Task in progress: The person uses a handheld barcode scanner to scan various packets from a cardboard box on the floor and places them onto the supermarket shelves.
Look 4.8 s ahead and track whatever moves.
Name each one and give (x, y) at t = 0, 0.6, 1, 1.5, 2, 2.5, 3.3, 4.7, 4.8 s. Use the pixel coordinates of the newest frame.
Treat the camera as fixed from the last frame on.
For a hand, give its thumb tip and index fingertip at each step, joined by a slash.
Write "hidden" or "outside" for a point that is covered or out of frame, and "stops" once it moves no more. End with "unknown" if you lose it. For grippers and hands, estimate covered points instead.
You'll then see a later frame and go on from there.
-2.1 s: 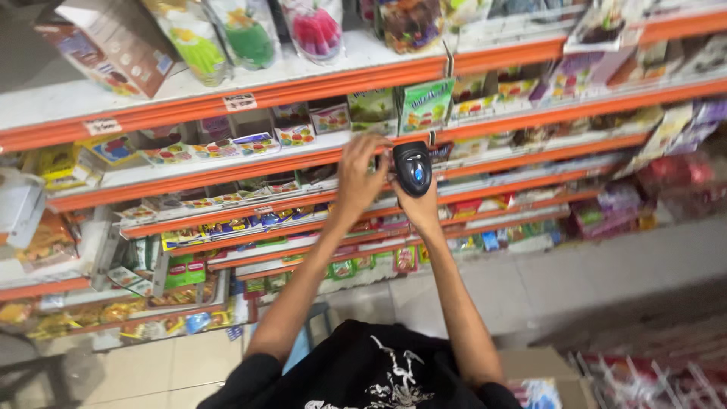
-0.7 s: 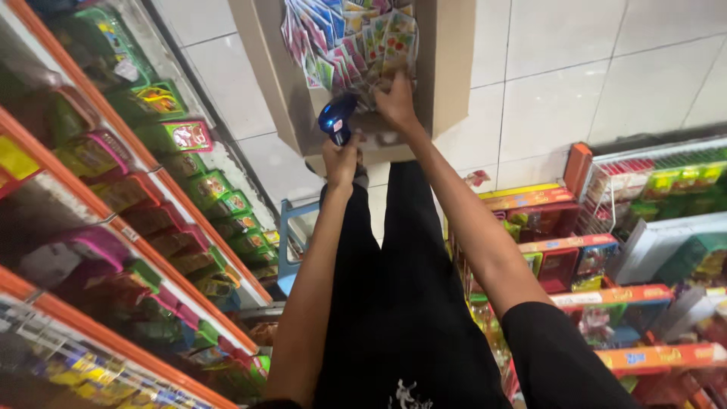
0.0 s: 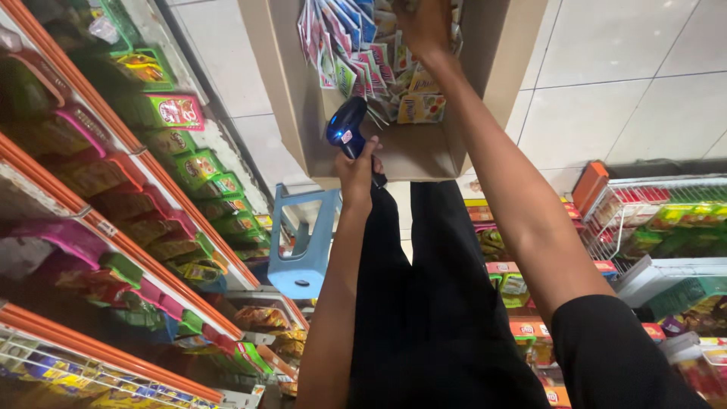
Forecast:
black handheld barcode scanner: (348, 125) (348, 111) (338, 122) (317, 273) outside outside outside outside outside
light green jelly powder packet: hidden (388, 69) (393, 129) (354, 263) outside outside outside outside outside
left hand: (375, 138)/(376, 144) (373, 120)/(370, 122) (370, 129)/(362, 113) (344, 290)/(342, 255) outside outside outside outside outside
right hand: (394, 1)/outside (418, 88)/(418, 77) (419, 142)/(412, 136) (360, 286)/(356, 240) outside outside outside outside outside

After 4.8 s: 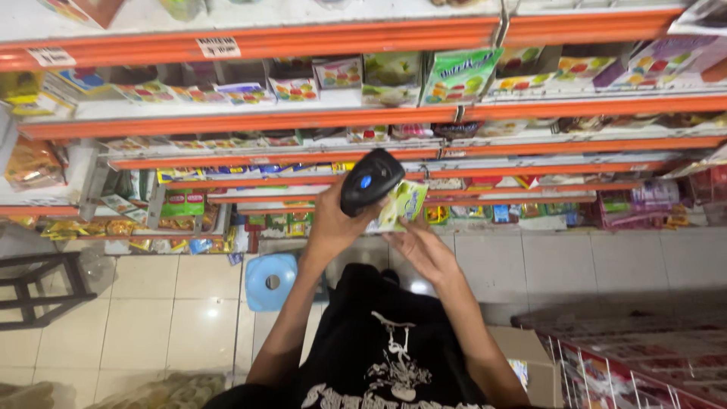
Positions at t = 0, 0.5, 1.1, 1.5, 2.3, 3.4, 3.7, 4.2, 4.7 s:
black handheld barcode scanner: (370, 182) (355, 176) (369, 147) (395, 134) (392, 141) outside outside outside outside
light green jelly powder packet: (400, 206) (432, 168) (392, 75) (382, 78) (376, 70) hidden hidden hidden hidden
left hand: (381, 205)/(372, 183) (372, 190)/(358, 167) (356, 164)/(360, 125) (365, 155)/(385, 116) (365, 155)/(382, 120) outside outside (491, 406)/(509, 396) (480, 388)/(497, 394)
right hand: (404, 221)/(401, 208) (438, 181)/(437, 171) (401, 88)/(402, 68) (400, 71)/(403, 50) (382, 80)/(382, 68) outside outside outside outside

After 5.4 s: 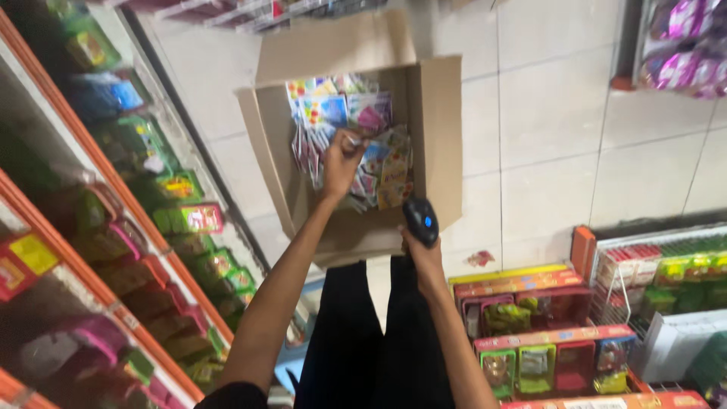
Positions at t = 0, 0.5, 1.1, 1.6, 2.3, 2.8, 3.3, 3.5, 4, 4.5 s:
black handheld barcode scanner: (421, 220) (430, 231) (445, 253) (438, 283) outside outside outside outside outside outside
blue jelly powder packet: hidden (378, 183) (363, 174) (369, 203) outside outside outside outside outside outside
left hand: (367, 151)/(359, 142) (379, 205)/(370, 149) (367, 181)/(362, 172) (369, 203)/(369, 200) outside/(149, 385) outside outside outside outside outside
right hand: (400, 232)/(404, 237) (411, 240)/(414, 243) (425, 261)/(428, 264) (420, 297)/(427, 299) outside outside outside outside outside outside

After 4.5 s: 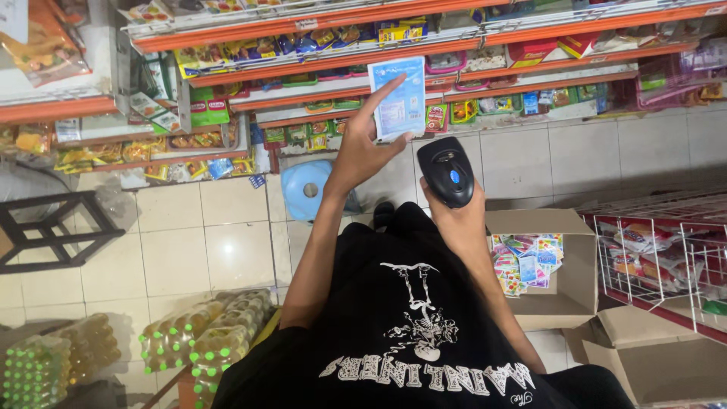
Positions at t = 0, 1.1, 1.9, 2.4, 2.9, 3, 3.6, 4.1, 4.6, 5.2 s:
black handheld barcode scanner: (445, 172) (464, 126) (449, 145) (493, 160) (519, 166) (533, 160) (516, 101) (453, 117) (500, 171) (490, 182)
blue jelly powder packet: (398, 99) (409, 105) (325, 126) (434, 149) (465, 162) (475, 150) (429, 98) (391, 129) (439, 165) (453, 205)
left hand: (412, 139)/(402, 77) (402, 144)/(363, 79) (314, 127)/(310, 109) (415, 146)/(419, 127) (453, 146)/(461, 151) (449, 141)/(465, 152) (390, 112)/(372, 71) (388, 144)/(387, 113) (422, 167)/(421, 155) (451, 216)/(441, 206)
right hand: (424, 182)/(432, 180) (415, 137)/(433, 133) (418, 157)/(428, 151) (464, 171)/(470, 161) (489, 170)/(501, 157) (496, 159)/(508, 153) (459, 116)/(483, 103) (409, 134)/(416, 119) (459, 179)/(473, 157) (460, 204)/(468, 196)

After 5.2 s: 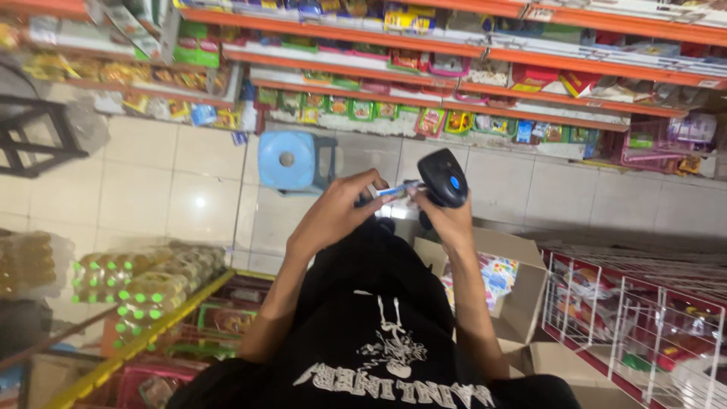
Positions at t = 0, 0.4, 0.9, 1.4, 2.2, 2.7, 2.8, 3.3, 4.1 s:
black handheld barcode scanner: (443, 178) (444, 183) (333, 78) (277, 84) (326, 5) outside outside (340, 2) (352, 239)
blue jelly powder packet: (399, 191) (403, 193) (271, 96) (211, 64) outside outside hidden hidden hidden
left hand: (391, 199)/(384, 187) (398, 191)/(404, 177) (243, 110)/(240, 93) (174, 82)/(167, 62) outside outside outside outside (316, 241)/(338, 228)
right hand: (410, 193)/(419, 187) (422, 199)/(426, 189) (304, 106)/(312, 89) (240, 85)/(257, 79) (302, 14)/outside outside outside (311, 19)/outside (340, 229)/(335, 227)

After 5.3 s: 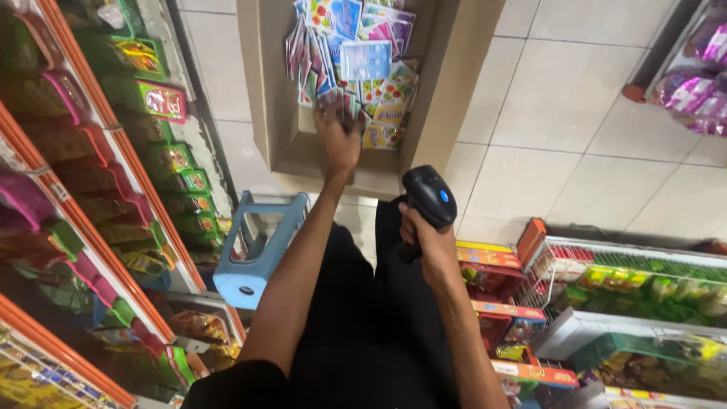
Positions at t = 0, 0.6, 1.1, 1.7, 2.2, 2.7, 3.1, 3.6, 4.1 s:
black handheld barcode scanner: (429, 197) (408, 184) (422, 192) (410, 208) (383, 232) (450, 231) (425, 209) (422, 174) (364, 240)
pink jelly powder packet: hidden hidden hidden hidden hidden (341, 55) (396, 118) (375, 183) (309, 233)
left hand: (362, 118)/(343, 103) (329, 97)/(320, 78) (321, 76)/(312, 52) (324, 85)/(304, 54) (362, 136)/(350, 124) (353, 65)/(341, 53) (389, 124)/(396, 90) (384, 172)/(386, 134) (316, 248)/(300, 210)
right hand: (401, 208)/(408, 213) (380, 192)/(387, 197) (392, 194)/(399, 202) (387, 214)/(392, 213) (360, 242)/(365, 242) (425, 234)/(427, 237) (402, 217)/(408, 220) (393, 191)/(403, 174) (351, 267)/(353, 260)

